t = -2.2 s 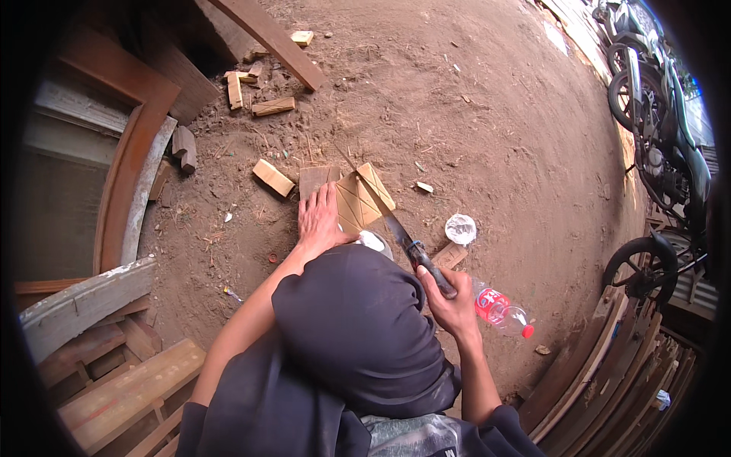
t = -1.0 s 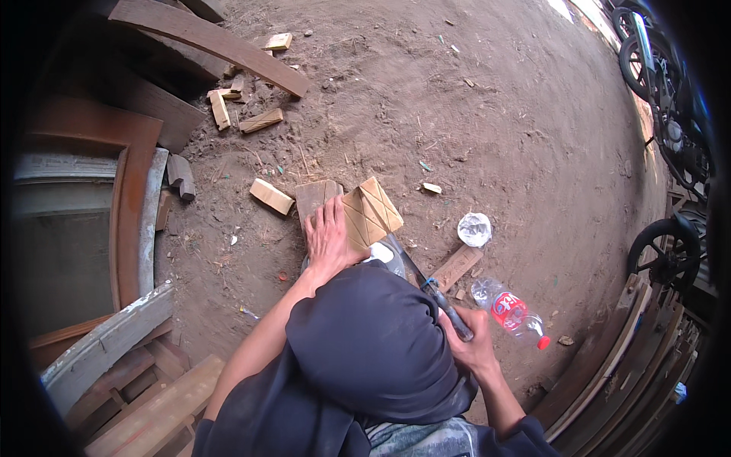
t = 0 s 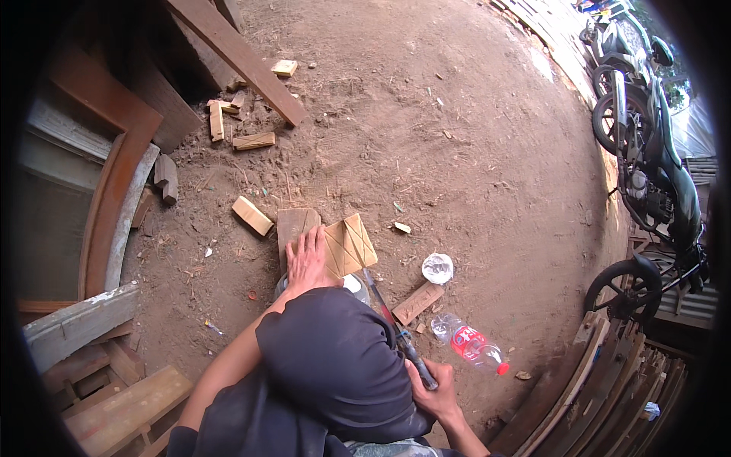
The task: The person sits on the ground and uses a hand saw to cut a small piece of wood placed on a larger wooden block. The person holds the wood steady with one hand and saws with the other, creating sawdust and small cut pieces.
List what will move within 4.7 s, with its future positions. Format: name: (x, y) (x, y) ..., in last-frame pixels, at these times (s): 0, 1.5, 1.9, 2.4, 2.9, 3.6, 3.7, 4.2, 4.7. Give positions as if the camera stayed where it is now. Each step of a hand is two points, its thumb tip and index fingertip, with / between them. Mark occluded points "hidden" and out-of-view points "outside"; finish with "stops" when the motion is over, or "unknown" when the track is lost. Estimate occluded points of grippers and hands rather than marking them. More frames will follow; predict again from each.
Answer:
hand saw with dark handle: (391, 316) (389, 310) (394, 322) (394, 316) (388, 310) (382, 295) (390, 314) (394, 312) (393, 304)
right hand: (405, 360)/(413, 374) (396, 344)/(404, 358) (410, 363)/(418, 379) (409, 354)/(418, 371) (407, 352)/(416, 368) (400, 336)/(409, 351) (411, 356)/(420, 369) stops

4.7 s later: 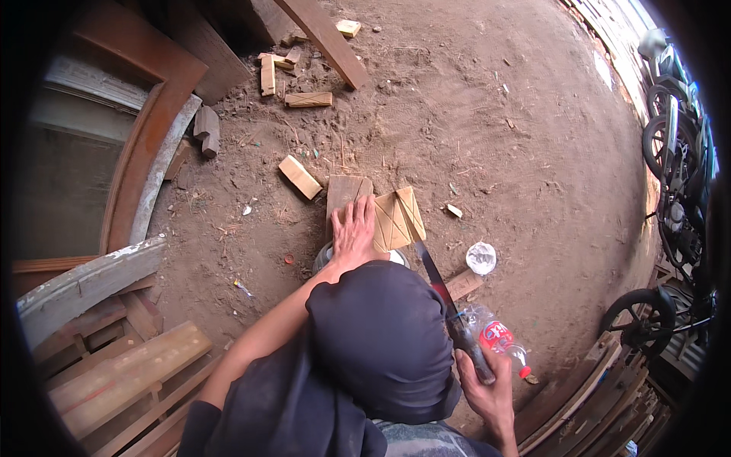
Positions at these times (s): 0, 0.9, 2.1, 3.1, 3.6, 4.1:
hand saw with dark handle: (443, 295) (437, 269) (447, 294) (435, 271) (434, 282) (430, 289)
left hand: (385, 256)/(369, 194) (379, 242)/(369, 195) (370, 225)/(367, 194) (378, 236)/(370, 194) (370, 220)/(371, 193) (378, 225)/(370, 193)
right hand: (457, 354)/(462, 365) (453, 324)/(461, 336) (461, 348)/(464, 360) (440, 311)/(450, 329) (444, 326)/(453, 342) (445, 340)/(452, 352)

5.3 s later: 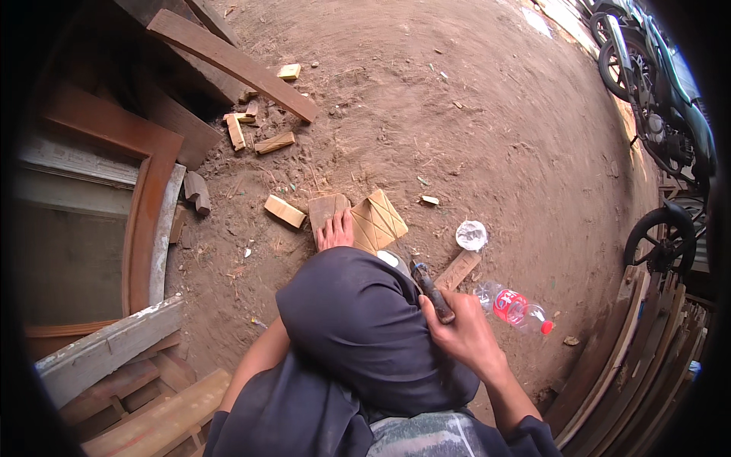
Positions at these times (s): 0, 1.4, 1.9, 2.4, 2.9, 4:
hand saw with dark handle: (416, 270) (420, 260) (433, 269) (427, 265) (417, 255) (418, 270)
left hand: (360, 236)/(346, 208) (358, 233)/(352, 209) (371, 244)/(356, 210) (368, 235)/(356, 207) (371, 236)/(358, 207) (374, 245)/(356, 211)
right hand: (426, 304)/(442, 318) (428, 294)/(446, 305) (453, 312)/(470, 325) (446, 306)/(459, 319) (441, 297)/(457, 316) (443, 314)/(462, 326)

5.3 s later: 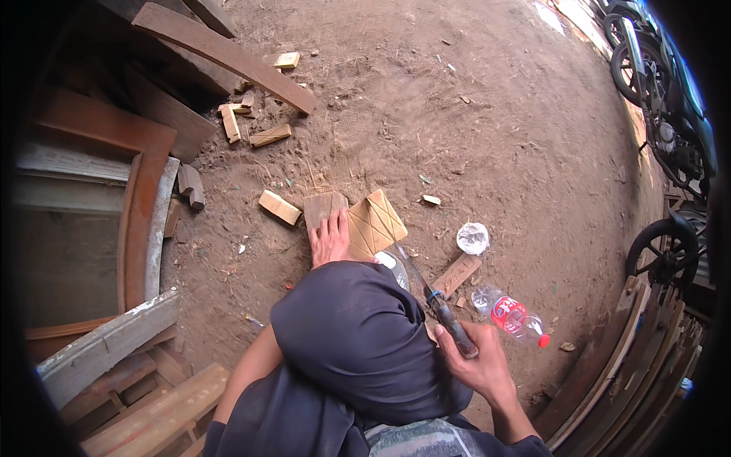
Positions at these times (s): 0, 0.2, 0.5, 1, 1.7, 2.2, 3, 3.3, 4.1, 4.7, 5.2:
hand saw with dark handle: (425, 287) (410, 268) (428, 286) (427, 278) (427, 280) (427, 279) (415, 275) (425, 281) (428, 287) (421, 273) (424, 287)
left hand: (376, 265)/(340, 208) (383, 265)/(350, 208) (377, 264)/(342, 208) (378, 263)/(347, 209) (374, 253)/(349, 209) (354, 230)/(350, 207) (381, 265)/(348, 208) stops
right hand: (436, 326)/(450, 345) (430, 312)/(446, 330) (439, 327)/(457, 345) (445, 319)/(460, 337) (443, 319)/(459, 336) (451, 326)/(462, 342) (424, 312)/(440, 328) (436, 321)/(451, 338) (439, 322)/(456, 339) (433, 313)/(451, 331) (436, 323)/(451, 339)

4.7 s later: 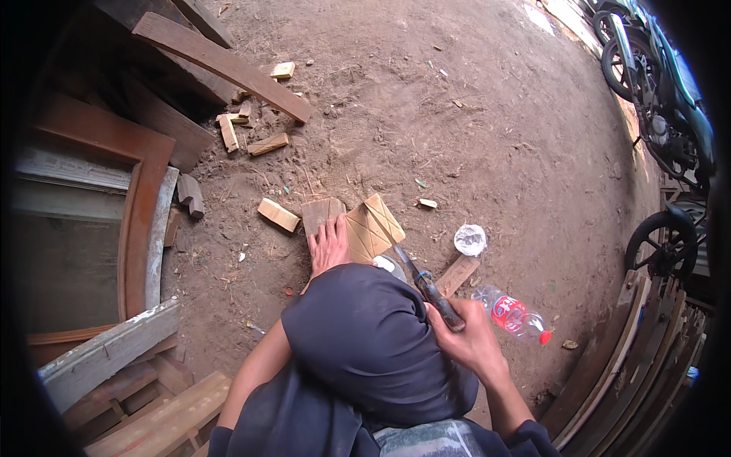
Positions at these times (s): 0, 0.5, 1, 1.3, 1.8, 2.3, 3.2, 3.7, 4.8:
hand saw with dark handle: (416, 272) (420, 285) (429, 291) (416, 266) (414, 276) (424, 290) (423, 293) (431, 296) (420, 262)
left hand: (375, 266)/(341, 214) (373, 266)/(336, 212) (372, 265)/(338, 212) (370, 265)/(340, 213) (355, 254)/(339, 212) (353, 253)/(341, 212) (363, 267)/(336, 214) (360, 265)/(334, 214) (345, 246)/(340, 215)
right hand: (430, 311)/(450, 328) (434, 321)/(450, 337) (446, 333)/(460, 347) (430, 305)/(444, 318) (432, 314)/(447, 329) (443, 331)/(451, 340) (440, 325)/(443, 329) (455, 336)/(458, 340) (451, 305)/(468, 319)

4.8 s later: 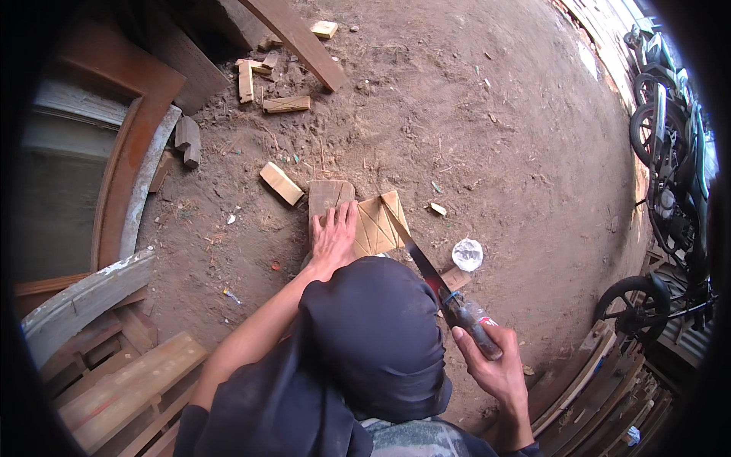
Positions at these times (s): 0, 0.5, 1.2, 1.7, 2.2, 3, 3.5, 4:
hand saw with dark handle: (434, 282) (431, 278) (444, 263) (432, 283) (422, 281) (429, 303) (425, 310) (430, 316)
left hand: (347, 233)/(351, 200) (366, 229)/(368, 200) (375, 236)/(364, 200) (364, 233)/(364, 200) (361, 229)/(363, 200) (362, 231)/(366, 199) (382, 259)/(365, 201) (384, 258)/(360, 198)
right hand: (456, 333)/(466, 347) (449, 348)/(459, 362) (459, 337)/(469, 351) (446, 344)/(457, 356) (434, 335)/(446, 349) (439, 359)/(444, 367) (435, 362)/(439, 376) (440, 369)/(444, 386)

